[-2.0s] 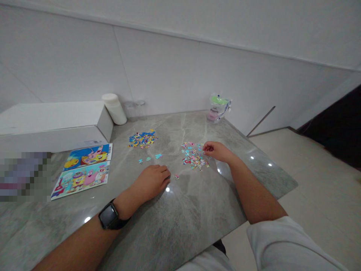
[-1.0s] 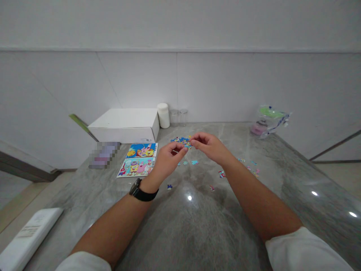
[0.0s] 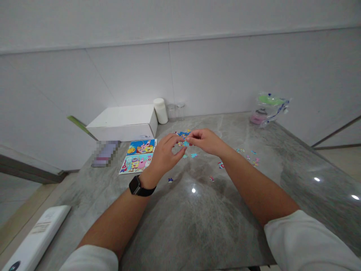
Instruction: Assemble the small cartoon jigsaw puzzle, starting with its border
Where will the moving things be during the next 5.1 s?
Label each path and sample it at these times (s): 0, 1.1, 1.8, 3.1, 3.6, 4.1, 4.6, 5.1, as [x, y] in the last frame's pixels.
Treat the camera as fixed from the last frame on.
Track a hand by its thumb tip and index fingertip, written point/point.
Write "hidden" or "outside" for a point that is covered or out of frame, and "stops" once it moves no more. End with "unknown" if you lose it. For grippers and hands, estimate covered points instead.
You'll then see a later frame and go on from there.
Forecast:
light blue puzzle piece: [186, 144] [193, 155] [193, 155] hidden [190, 156] stops
left hand: [185, 147]/[185, 143] [188, 157]/[188, 154] [189, 159]/[192, 158] [198, 169]/[201, 164] [203, 184]/[205, 175] stops
right hand: [186, 140]/[189, 145] [196, 157]/[194, 155] [197, 157]/[193, 155] [243, 148]/[237, 143] [250, 148]/[245, 144] [239, 153]/[230, 151] [238, 155]/[227, 152] [237, 157]/[227, 156]

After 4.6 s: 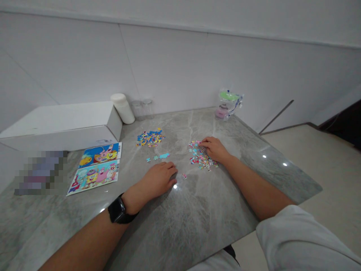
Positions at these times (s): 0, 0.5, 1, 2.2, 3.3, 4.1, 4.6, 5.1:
left hand: [175, 180]/[177, 175] [176, 181]/[177, 176] [175, 166]/[175, 165] [181, 180]/[179, 169] [180, 178]/[177, 174] stops
right hand: [207, 148]/[197, 146] [206, 150]/[198, 151] [196, 134]/[194, 136] [195, 122]/[193, 126] [200, 151]/[197, 149] [208, 150]/[207, 148] [204, 146]/[203, 144] [200, 145]/[197, 143]

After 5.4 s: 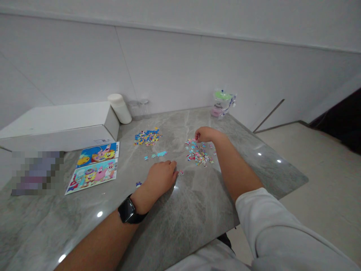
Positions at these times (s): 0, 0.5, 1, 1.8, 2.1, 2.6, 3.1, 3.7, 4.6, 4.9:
light blue puzzle piece: hidden [194, 144] [180, 134] [136, 140] [141, 136] [139, 142] [141, 142] [147, 142] [149, 144] [141, 155]
left hand: [177, 172]/[174, 169] [173, 166]/[169, 167] [124, 141]/[123, 143] [135, 142]/[133, 148] [124, 137]/[126, 144] [135, 141]/[134, 147] [140, 144]/[140, 149] [120, 139]/[123, 143] [104, 138]/[108, 139] [131, 155]/[132, 155]
right hand: [199, 142]/[196, 140] [196, 148]/[193, 146] [180, 136]/[183, 135] [138, 143]/[135, 140] [140, 141]/[138, 137] [139, 141]/[138, 139] [142, 140]/[140, 139] [150, 142]/[148, 143] [151, 142]/[148, 142] [144, 152]/[139, 152]

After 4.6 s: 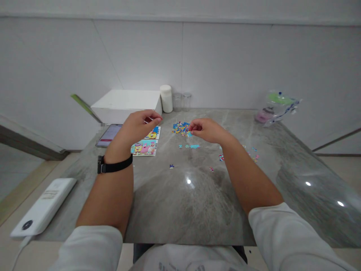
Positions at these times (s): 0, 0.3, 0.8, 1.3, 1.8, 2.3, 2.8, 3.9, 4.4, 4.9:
light blue puzzle piece: [189, 134] [178, 142] [178, 142] [180, 146] stops
left hand: [161, 120]/[161, 122] [172, 140]/[172, 140] [174, 143]/[174, 147] [176, 146]/[175, 148] [177, 145]/[174, 147] [178, 139]/[173, 144] [196, 146]/[192, 148] [202, 167]/[201, 165] stops
right hand: [191, 133]/[188, 133] [182, 140]/[178, 139] [185, 140]/[181, 139] [183, 147]/[181, 145] [183, 147]/[182, 146] [183, 145]/[182, 144] [218, 120]/[216, 120] [234, 156]/[231, 154] [235, 155]/[228, 153] [234, 156]/[227, 155]

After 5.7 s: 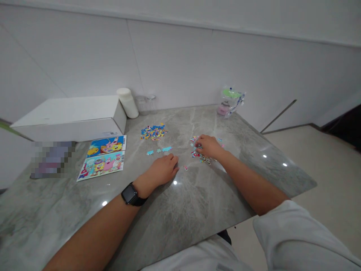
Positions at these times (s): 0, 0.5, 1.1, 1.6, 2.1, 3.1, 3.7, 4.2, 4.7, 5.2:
light blue puzzle piece: [196, 145] [195, 143] [195, 144] [139, 131] [144, 133] [144, 140] [145, 141] [145, 142] [151, 145] [148, 153]
left hand: [177, 168]/[176, 166] [152, 144]/[153, 143] [124, 132]/[125, 130] [124, 127]/[128, 126] [134, 130]/[137, 126] [146, 144]/[148, 138] [144, 144]/[148, 138] [145, 145]/[148, 138] [140, 152]/[142, 148] [143, 156]/[143, 153]
right hand: [196, 149]/[195, 147] [198, 145]/[195, 143] [199, 148]/[197, 148] [144, 133]/[146, 130] [145, 135]/[148, 132] [149, 139]/[151, 140] [147, 142]/[151, 143] [148, 141]/[151, 142] [155, 146]/[152, 145] [154, 152]/[151, 151]

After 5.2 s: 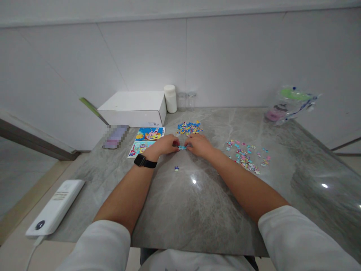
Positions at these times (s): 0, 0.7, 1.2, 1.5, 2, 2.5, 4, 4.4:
left hand: [177, 150]/[178, 147] [179, 147]/[179, 147] [179, 147]/[180, 147] [180, 146]/[181, 147] [180, 132]/[180, 133] [206, 152]/[208, 151] [209, 167]/[207, 168] [209, 166]/[207, 167]
right hand: [188, 147]/[185, 146] [188, 148]/[185, 147] [187, 148]/[185, 147] [187, 148]/[185, 147] [193, 132]/[191, 131] [230, 123]/[225, 124] [255, 154]/[255, 155] [248, 152]/[247, 151]

